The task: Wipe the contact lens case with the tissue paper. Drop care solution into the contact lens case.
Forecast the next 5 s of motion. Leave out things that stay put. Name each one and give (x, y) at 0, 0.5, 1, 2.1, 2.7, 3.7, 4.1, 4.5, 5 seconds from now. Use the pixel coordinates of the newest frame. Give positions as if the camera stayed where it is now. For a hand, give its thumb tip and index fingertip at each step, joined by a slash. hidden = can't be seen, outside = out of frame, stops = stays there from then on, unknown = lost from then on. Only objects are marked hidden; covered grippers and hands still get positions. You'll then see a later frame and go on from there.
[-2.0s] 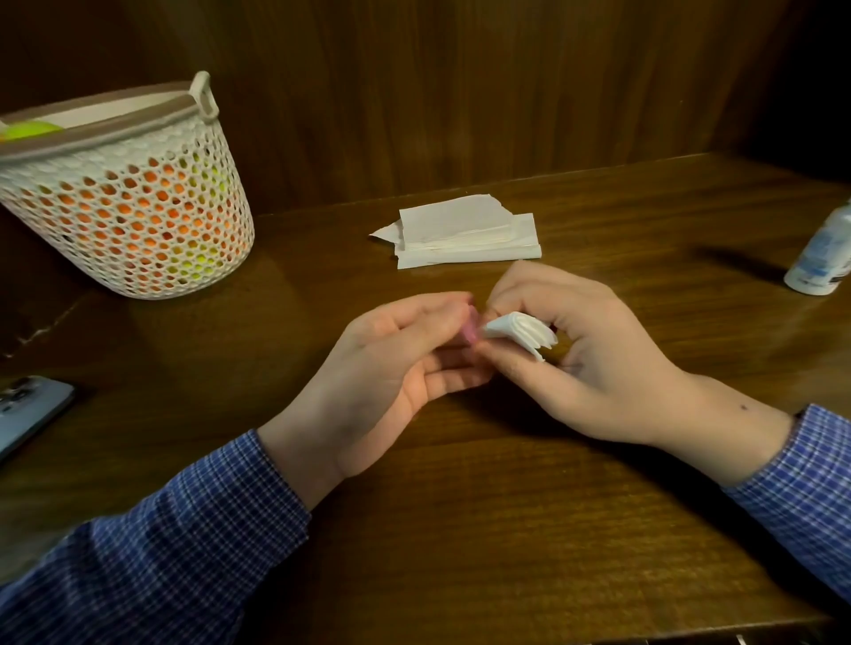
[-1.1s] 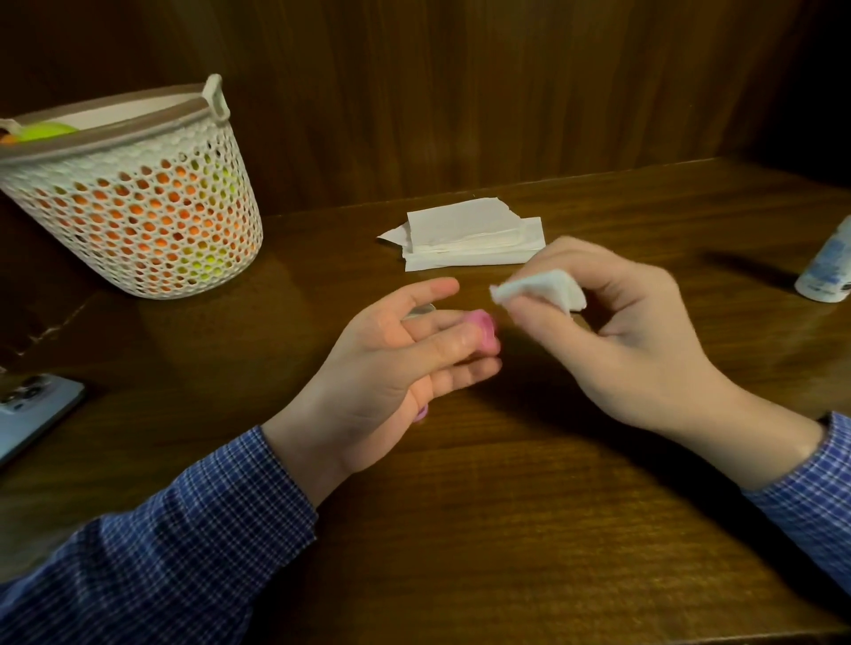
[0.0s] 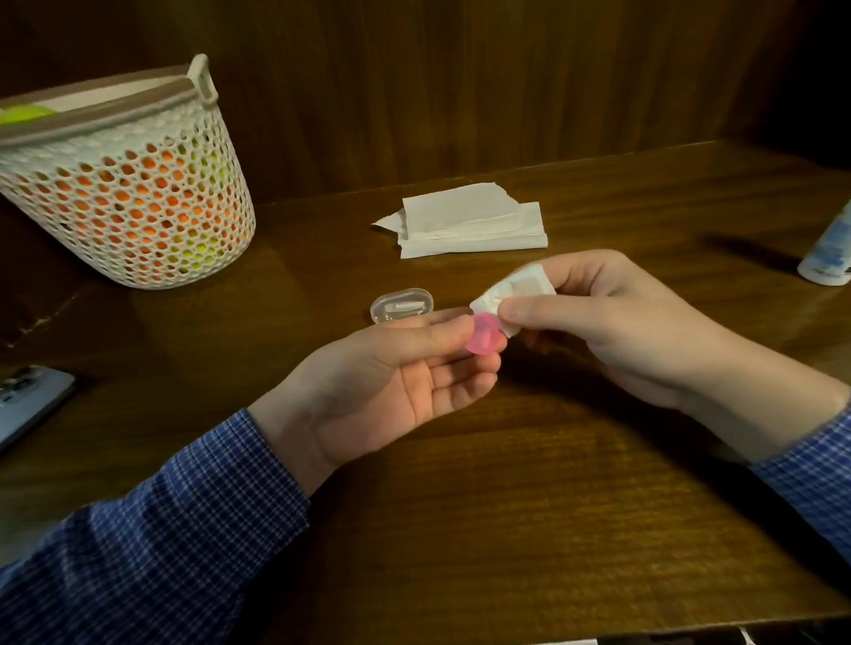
pink lens case cap: (484, 334) (466, 315) (448, 301) (430, 292) (449, 382) hidden hidden hidden (586, 295)
pink lens case cap: (410, 397) (410, 397) (410, 397) (410, 397) (409, 390) (548, 300) (563, 300) stops
small folded white tissue: (515, 293) (512, 315) (512, 292) hidden (478, 220) stops
white care solution bottle: (831, 251) (831, 251) (831, 251) (831, 251) (831, 251) (831, 251) (831, 251) (831, 251) (646, 217)
left hand: (475, 328)/(505, 326) (470, 336)/(453, 271) (442, 306)/(438, 257) (424, 293)/(433, 263) (420, 430)/(408, 322) (575, 298)/(572, 232) (608, 295)/(594, 233) (815, 234)/(797, 180) (676, 135)/(681, 99)
right hand: (504, 307)/(485, 318) (485, 339)/(472, 345) (513, 293)/(506, 279) (420, 303)/(415, 257) (437, 401)/(408, 345) (573, 301)/(564, 246) (639, 260)/(642, 218) (849, 229)/outside (629, 231)/(619, 224)

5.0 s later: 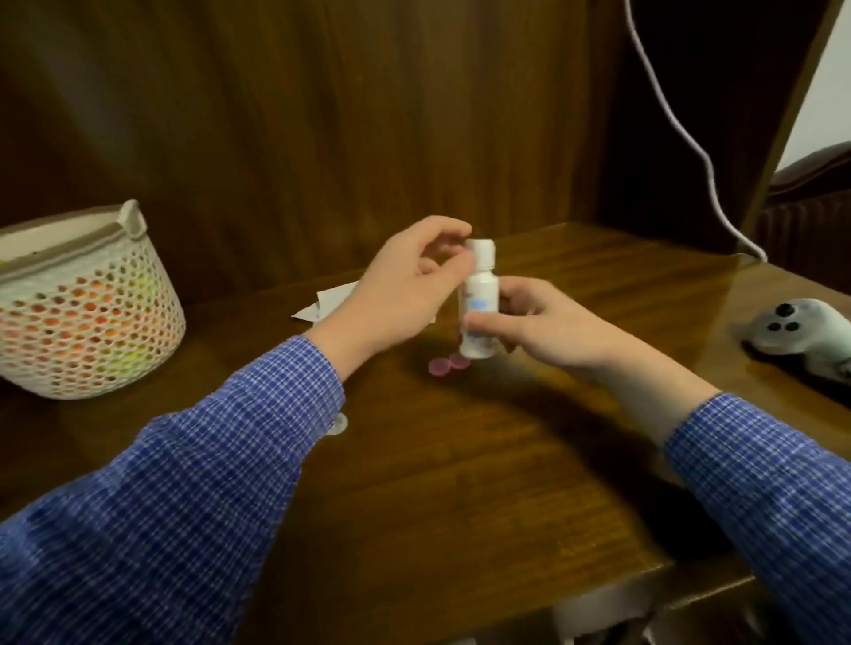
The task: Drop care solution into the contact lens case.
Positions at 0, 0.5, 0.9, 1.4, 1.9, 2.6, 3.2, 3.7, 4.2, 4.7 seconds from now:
white care solution bottle: (480, 301) (318, 378) (339, 415) (344, 413) (342, 326) (366, 357) (349, 363) (356, 359) stops
left hand: (468, 252)/(473, 227) (270, 342)/(304, 340) (290, 373)/(294, 418) (269, 357)/(272, 406) (277, 353)/(326, 377) (318, 438)/(322, 394) (320, 432)/(326, 413) stops
right hand: (459, 315)/(458, 309) (290, 426)/(305, 418) (320, 468)/(334, 456) (310, 473)/(337, 461) (353, 317)/(334, 323) (336, 333)/(343, 357) (311, 350)/(321, 342) (321, 356)/(324, 371) stops

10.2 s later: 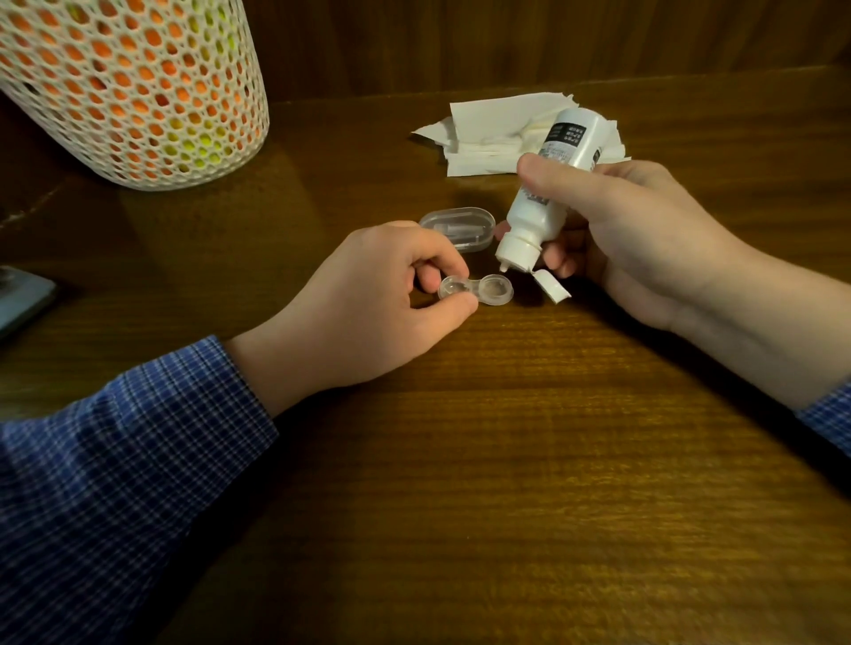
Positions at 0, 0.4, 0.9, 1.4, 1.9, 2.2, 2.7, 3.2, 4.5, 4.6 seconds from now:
white care solution bottle: (552, 188) (566, 182) (578, 183) (590, 185) (575, 191) stops
clear double-well contact lens case: (476, 289) (476, 293) (497, 308) (523, 296) (518, 293) (515, 292) stops
left hand: (477, 296)/(477, 279) (486, 316)/(472, 287) (471, 334)/(482, 323) (539, 316)/(521, 229) (530, 303)/(514, 226) (526, 302)/(510, 225) (524, 302)/(505, 227) stops
right hand: (516, 162)/(517, 189) (529, 146)/(527, 183) (543, 146)/(535, 184) (552, 149)/(544, 177) (538, 172)/(534, 186) (537, 170)/(530, 188) (532, 172)/(528, 189) (531, 174)/(532, 196) stops

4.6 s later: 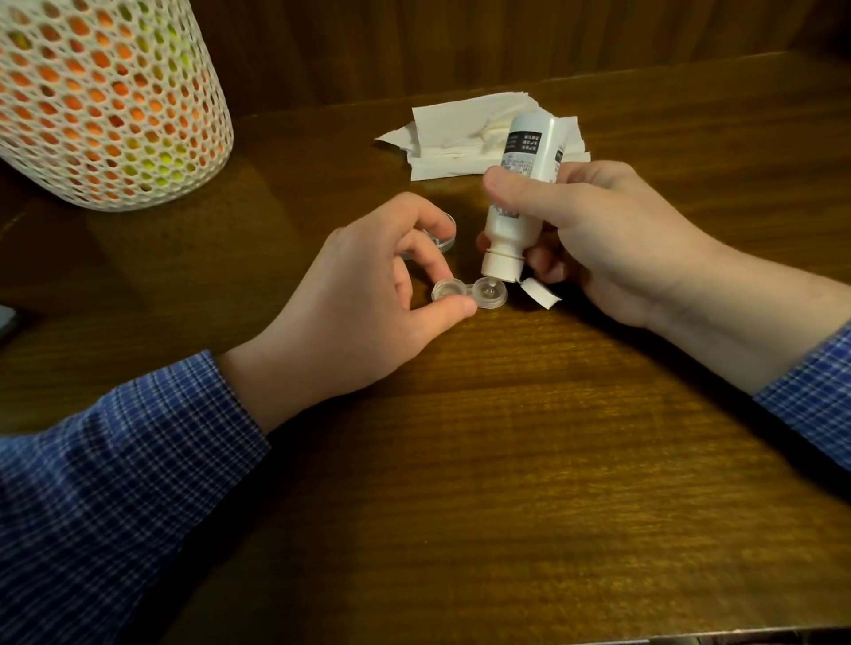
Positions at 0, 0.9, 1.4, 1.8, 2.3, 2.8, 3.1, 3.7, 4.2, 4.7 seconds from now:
right hand: (483, 177)/(488, 197) (483, 175)/(488, 199) (497, 156)/(499, 188) (488, 172)/(492, 199) (485, 176)/(489, 201) (481, 180)/(489, 204) (481, 180)/(489, 205) (496, 161)/(504, 192) (486, 175)/(493, 202) (485, 178)/(489, 201)

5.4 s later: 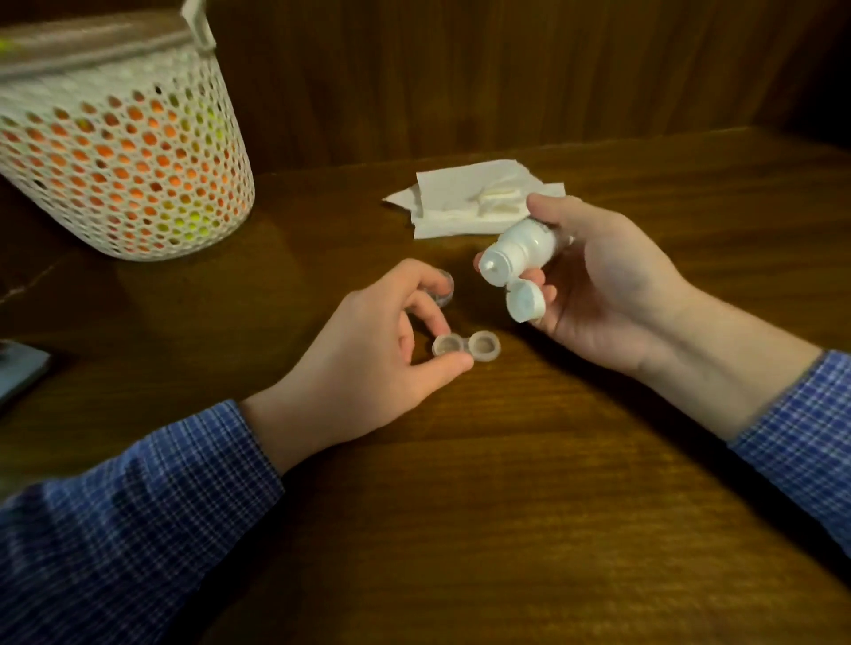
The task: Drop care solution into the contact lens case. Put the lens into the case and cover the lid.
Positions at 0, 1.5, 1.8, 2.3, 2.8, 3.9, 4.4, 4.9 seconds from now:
pink lens case cap: hidden (643, 276) hidden hidden hidden hidden (503, 273) (480, 328)
white care solution bottle: (528, 247) (504, 224) (580, 186) outside outside outside outside hidden
left hand: (472, 355)/(458, 282) (459, 273)/(427, 181) (513, 223)/(503, 113) outside outside (463, 371)/(464, 286) (458, 365)/(443, 260) (461, 365)/(437, 250)
right hand: (520, 205)/(498, 222) (502, 216)/(493, 265) (543, 196)/(503, 237) outside outside (617, 299)/(614, 285) (508, 291)/(490, 271) (487, 343)/(490, 330)

